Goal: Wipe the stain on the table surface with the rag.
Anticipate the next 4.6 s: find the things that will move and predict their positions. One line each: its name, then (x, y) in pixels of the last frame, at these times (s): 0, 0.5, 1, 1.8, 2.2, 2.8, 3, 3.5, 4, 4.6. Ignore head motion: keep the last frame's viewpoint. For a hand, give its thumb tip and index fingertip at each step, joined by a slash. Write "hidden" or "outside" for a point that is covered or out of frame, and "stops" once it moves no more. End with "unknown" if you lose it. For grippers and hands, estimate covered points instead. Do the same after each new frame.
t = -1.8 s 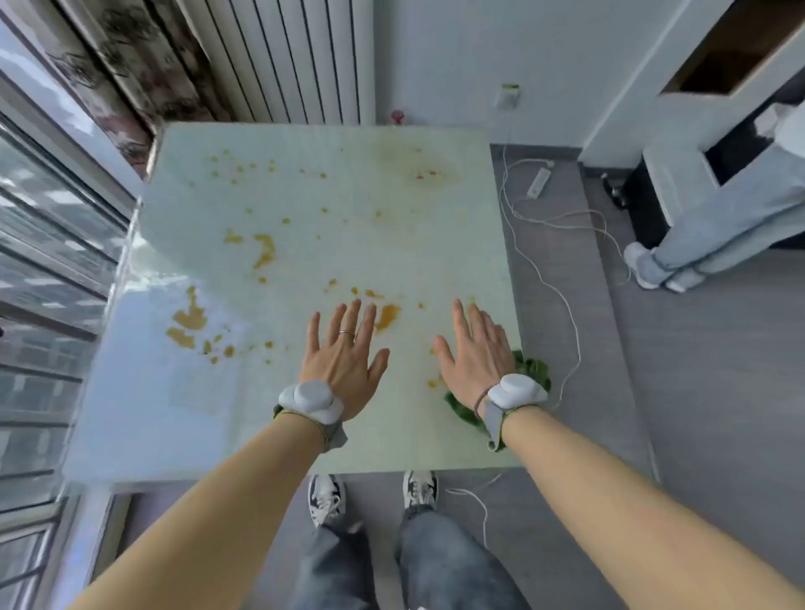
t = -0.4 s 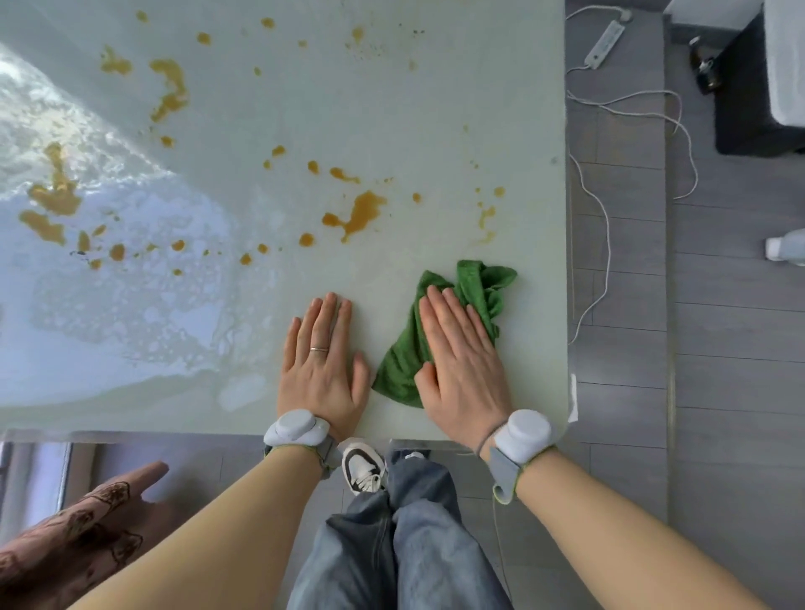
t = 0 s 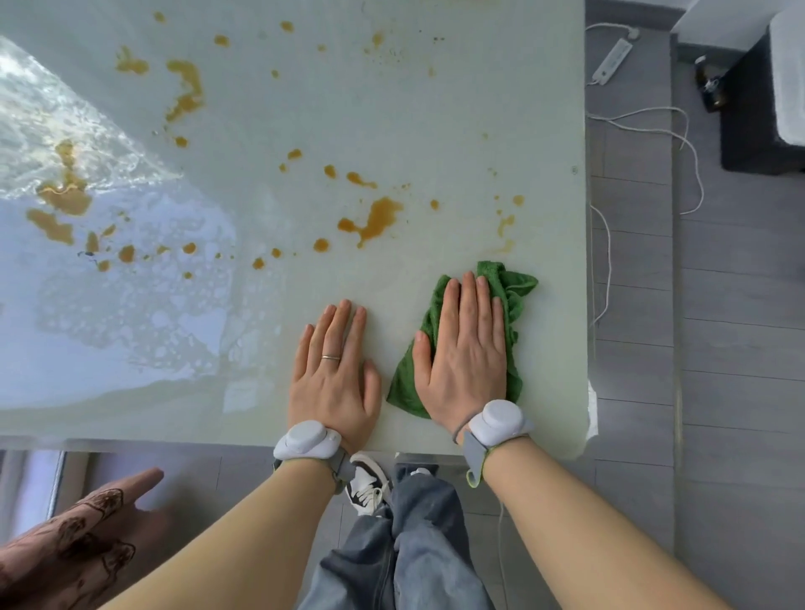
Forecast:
green rag: (460, 340) (453, 263) (443, 290) (462, 244) (497, 290) (509, 208) (507, 306) (489, 212) (432, 305) (407, 283)
right hand: (427, 330)/(462, 283) (417, 263)/(435, 214) (409, 307)/(398, 254) (424, 258)/(421, 205) (454, 299)/(472, 246) (473, 214)/(492, 166) (467, 317)/(485, 266) (454, 211)/(477, 165) (401, 327)/(389, 272) (374, 313)/(367, 257)

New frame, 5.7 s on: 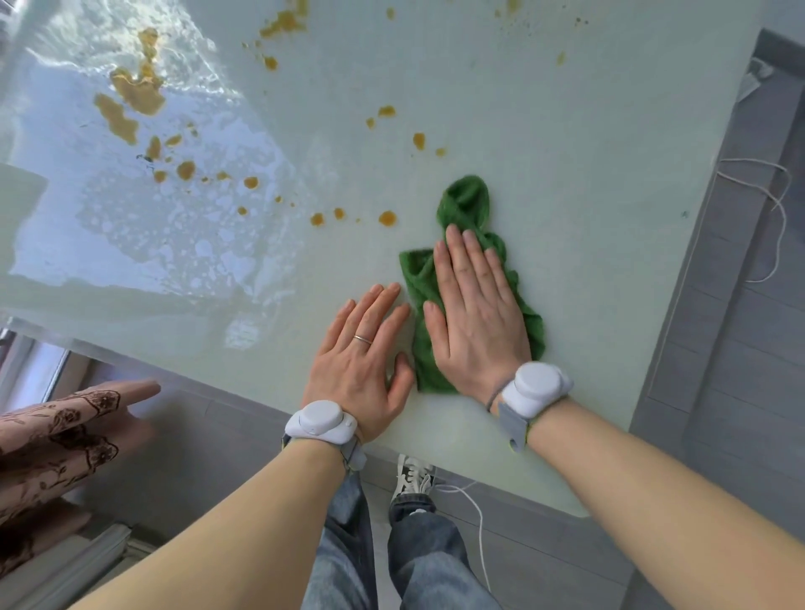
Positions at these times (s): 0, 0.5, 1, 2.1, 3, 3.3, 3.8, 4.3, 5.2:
green rag: (470, 292) (468, 173) (448, 252) (427, 167) (403, 124) (347, 284) (357, 142) (342, 224) (375, 148)
left hand: (398, 352)/(400, 304) (398, 354)/(399, 308) (401, 353)/(403, 313) (270, 295)/(267, 311) (271, 299)/(266, 313) (268, 298)/(266, 311) stops
right hand: (431, 300)/(447, 242) (436, 167)/(457, 115) (417, 260)/(414, 205) (397, 162)/(427, 110) (368, 125)/(391, 69) (314, 304)/(305, 247) (322, 152)/(333, 95) (314, 238)/(295, 186) (342, 151)/(345, 97)

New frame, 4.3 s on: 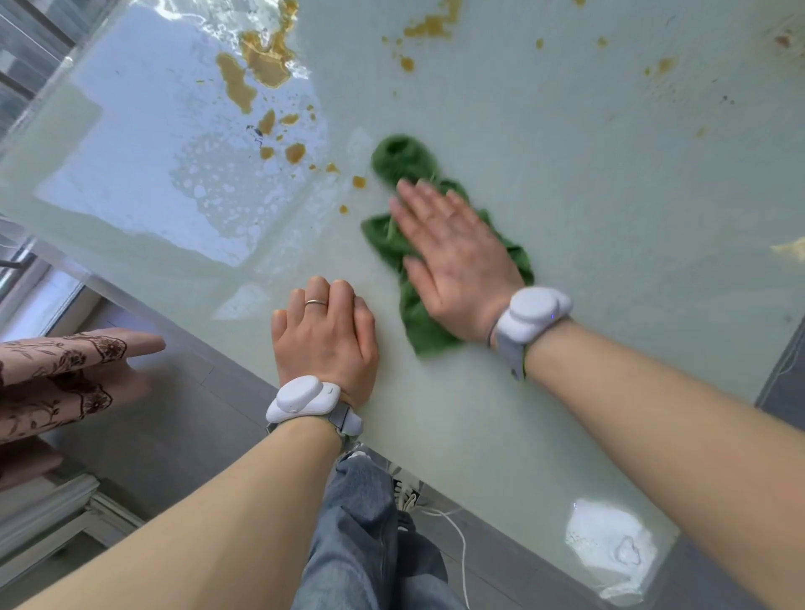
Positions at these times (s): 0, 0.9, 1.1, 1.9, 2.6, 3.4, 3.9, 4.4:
green rag: (440, 247) (491, 177) (468, 226) (486, 153) (374, 198) (365, 214) (289, 270) (140, 151)
left hand: (347, 300)/(339, 316) (343, 305)/(337, 318) (344, 302)/(339, 314) (345, 305)/(339, 316) (341, 302)/(334, 312) (86, 222)/(49, 206) (90, 239)/(83, 228) (87, 237)/(85, 227)
right hand: (409, 254)/(402, 196) (459, 173)/(474, 117) (434, 229)/(462, 172) (449, 153)/(476, 97) (338, 211)/(326, 153) (330, 221)/(334, 163) (262, 293)/(238, 232) (98, 172)/(75, 122)

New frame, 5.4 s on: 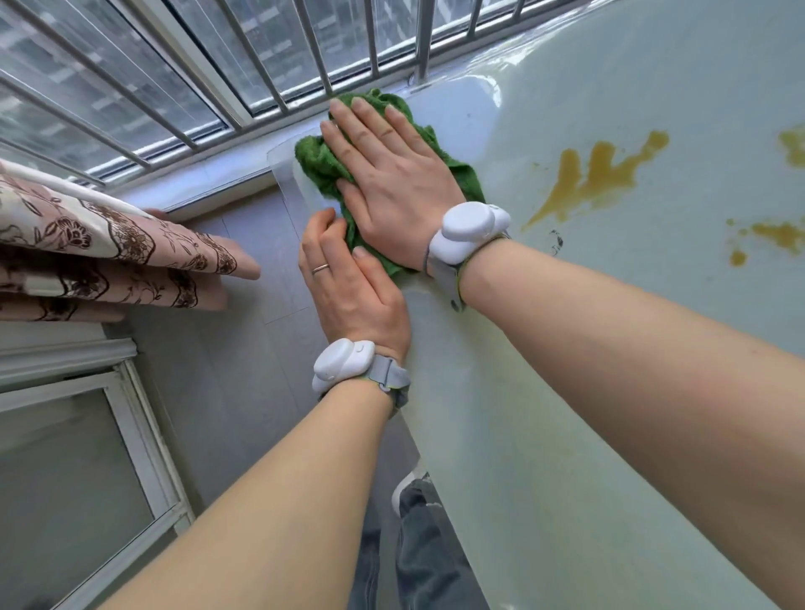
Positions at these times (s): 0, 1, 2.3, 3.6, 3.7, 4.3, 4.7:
green rag: (387, 176) (347, 214) (443, 214) (564, 173) (573, 139) (537, 241) (525, 123)
left hand: (350, 254)/(342, 227) (255, 175)/(224, 139) (343, 197)/(304, 152) (423, 226)/(380, 170) stops
right hand: (345, 181)/(333, 120) (303, 214)/(310, 149) (409, 214)/(410, 159) (536, 164)/(539, 107) (546, 129)/(550, 73) (500, 244)/(491, 186) (490, 110)/(501, 51)

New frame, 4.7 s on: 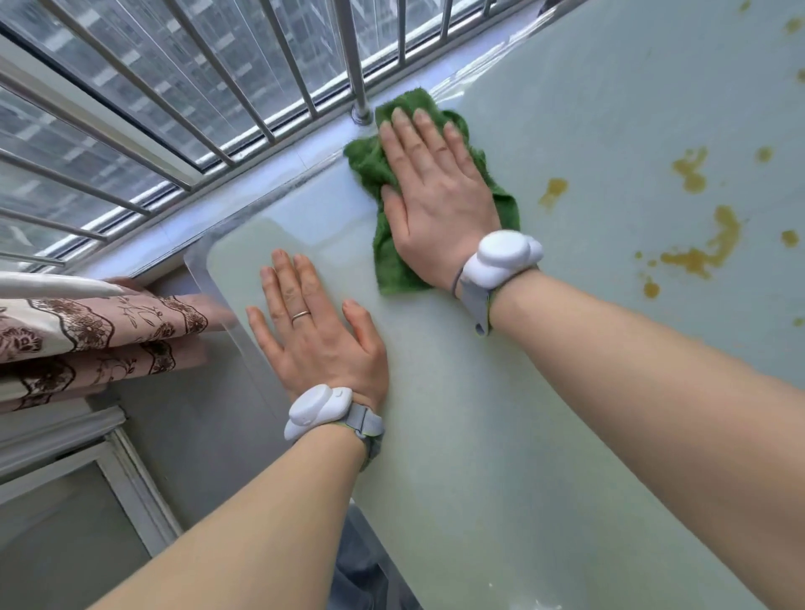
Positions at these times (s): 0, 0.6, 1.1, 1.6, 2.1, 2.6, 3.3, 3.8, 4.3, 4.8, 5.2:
green rag: (428, 191) (470, 173) (407, 256) (487, 176) (492, 193) (457, 341) (495, 350) (575, 218) (534, 375) (564, 325) (567, 371)
left hand: (342, 305)/(292, 261) (337, 313)/(293, 260) (333, 314)/(290, 264) (340, 312)/(295, 258) (334, 312)/(292, 258) (337, 313)/(294, 260) (335, 313)/(293, 261) (337, 315)/(293, 261) (334, 314)/(293, 260) (335, 313)/(292, 259) (438, 265)/(403, 195)
right hand: (389, 188)/(393, 127) (435, 165)/(428, 108) (372, 277)/(366, 219) (444, 183)/(458, 124) (459, 190)/(458, 135) (419, 354)/(420, 295) (457, 359)/(466, 300) (543, 213)/(551, 156) (497, 384)/(484, 328) (525, 327)/(544, 269) (534, 366)/(538, 309)

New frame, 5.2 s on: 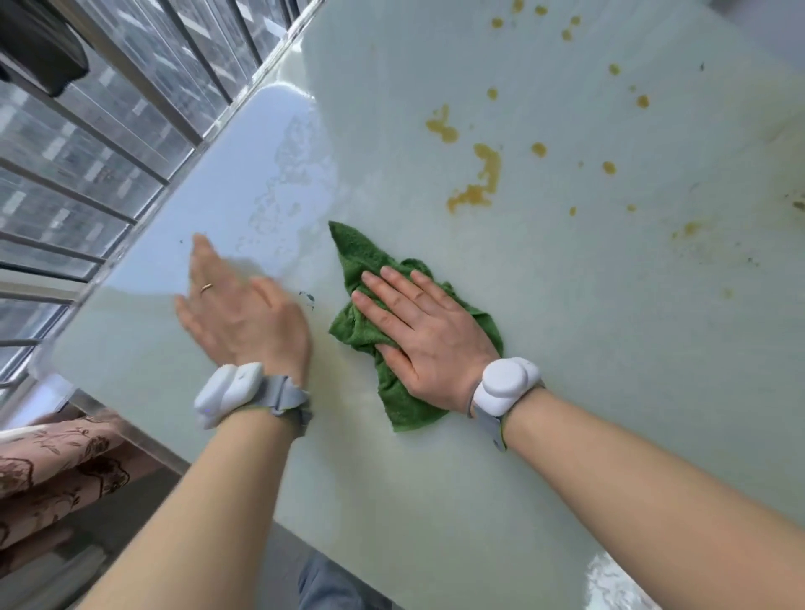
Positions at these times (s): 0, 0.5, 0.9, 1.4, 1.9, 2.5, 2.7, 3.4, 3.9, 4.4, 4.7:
green rag: (410, 327) (462, 147) (450, 268) (472, 169) (460, 306) (515, 202) (463, 306) (493, 274) (572, 185) (517, 308) (559, 184)
left hand: (249, 284)/(188, 239) (341, 273)/(306, 230) stops
right hand: (382, 334)/(365, 285) (436, 146)/(434, 102) (419, 276)/(421, 224) (446, 162)/(454, 118) (428, 312)/(428, 259) (483, 201)/(499, 156) (428, 313)/(430, 259) (461, 274)/(473, 223) (548, 174)/(559, 132) (484, 314)/(488, 261) (536, 179)/(541, 135)

